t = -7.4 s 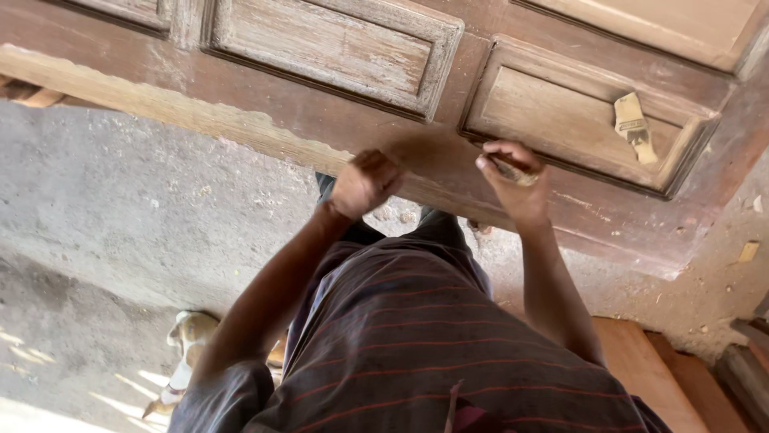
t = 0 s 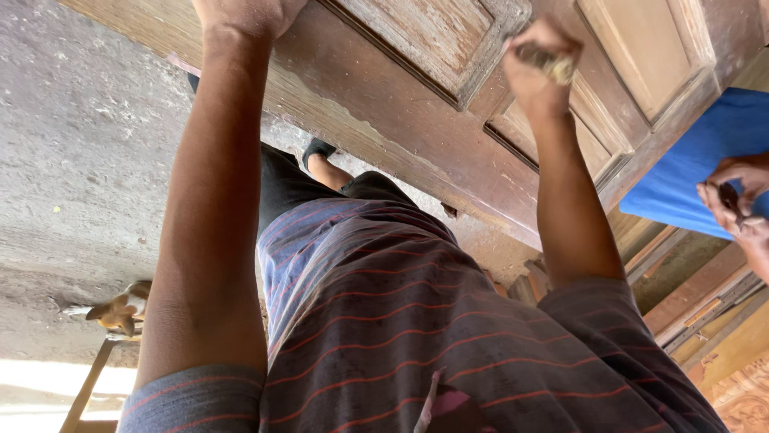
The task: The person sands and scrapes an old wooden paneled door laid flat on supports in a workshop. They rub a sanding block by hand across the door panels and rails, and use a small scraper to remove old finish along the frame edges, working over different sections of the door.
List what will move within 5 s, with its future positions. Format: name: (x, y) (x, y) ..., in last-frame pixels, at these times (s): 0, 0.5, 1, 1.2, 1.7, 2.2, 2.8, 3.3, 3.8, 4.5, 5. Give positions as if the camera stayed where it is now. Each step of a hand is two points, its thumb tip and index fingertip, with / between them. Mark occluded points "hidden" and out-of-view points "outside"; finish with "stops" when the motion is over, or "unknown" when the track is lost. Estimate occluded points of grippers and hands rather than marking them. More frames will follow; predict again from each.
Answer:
small scraper with wooden handle: (543, 59) (554, 27) (496, 82) (485, 117) (442, 118) (432, 93) (466, 85) (438, 39) (478, 59) (421, 12) (462, 41)
right hand: (514, 19)/(525, 30) (506, 33)/(515, 48) (474, 68)/(481, 80) (460, 89)/(469, 93) (419, 103)/(433, 92) (423, 68)/(432, 69) (462, 52)/(472, 51) (470, 6)/outside (485, 28)/(483, 18) outside (454, 9)/outside

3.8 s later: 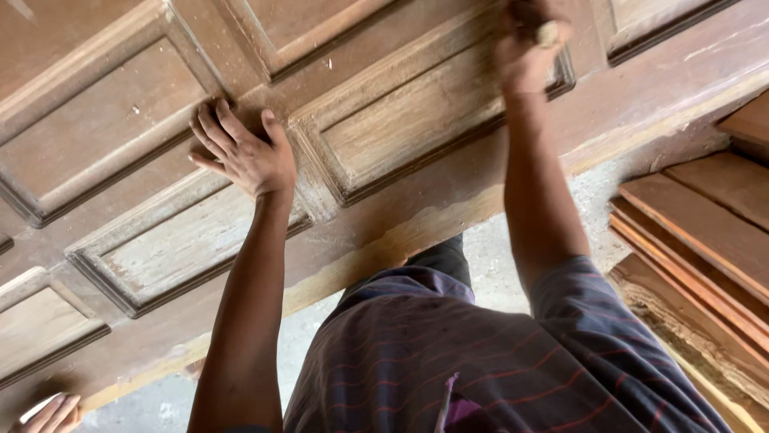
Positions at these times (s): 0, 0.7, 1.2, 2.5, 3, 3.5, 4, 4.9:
small scraper with wooden handle: (537, 26) (464, 61) (511, 38) (496, 53) (440, 76) outside (490, 25) (544, 19)
right hand: (517, 6)/(507, 4) (442, 38)/(439, 34) (482, 33)/(475, 24) (435, 49)/(435, 39) (416, 73)/(415, 74) outside (484, 6)/outside (537, 42)/(536, 35)

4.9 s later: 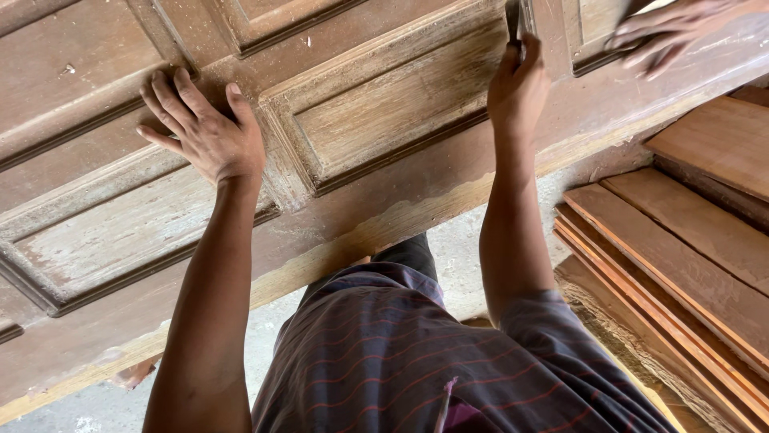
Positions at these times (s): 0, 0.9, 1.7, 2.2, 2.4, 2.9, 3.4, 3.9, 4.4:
small scraper with wooden handle: (515, 29) (522, 24) (519, 24) (475, 59) (470, 43) (513, 43) (440, 65) (402, 80) (401, 78)
left hand: (228, 80)/(175, 66) (228, 76)/(172, 62) (227, 75)/(171, 61) (220, 74)/(163, 59) (220, 72)/(162, 55) (223, 75)/(164, 59) (220, 74)/(164, 58) (224, 77)/(169, 59) (229, 78)/(169, 63)
right hand: (509, 50)/(507, 43) (503, 30)/(503, 34) (504, 35)/(508, 10) (482, 46)/(483, 24) (482, 43)/(485, 21) (493, 37)/(494, 30) (444, 63)/(459, 34) (409, 84)/(421, 50) (402, 89)/(417, 59)

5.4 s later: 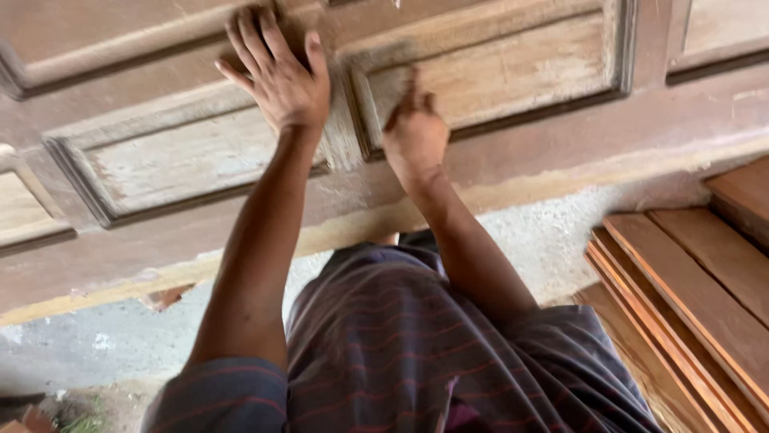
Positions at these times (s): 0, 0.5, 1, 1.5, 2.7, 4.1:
small scraper with wooden handle: (405, 96) (377, 96) (387, 99) (462, 79) (409, 79) (365, 91)
left hand: (310, 30)/(258, 4) (307, 33)/(257, 9) (313, 32)/(258, 9) (307, 25)/outside (306, 53)/(248, 10) (311, 52)/(251, 10)
right hand: (422, 87)/(435, 50) (407, 98)/(418, 62) (414, 97)/(419, 65) (471, 87)/(473, 57) (414, 78)/(421, 56) (399, 87)/(406, 57)

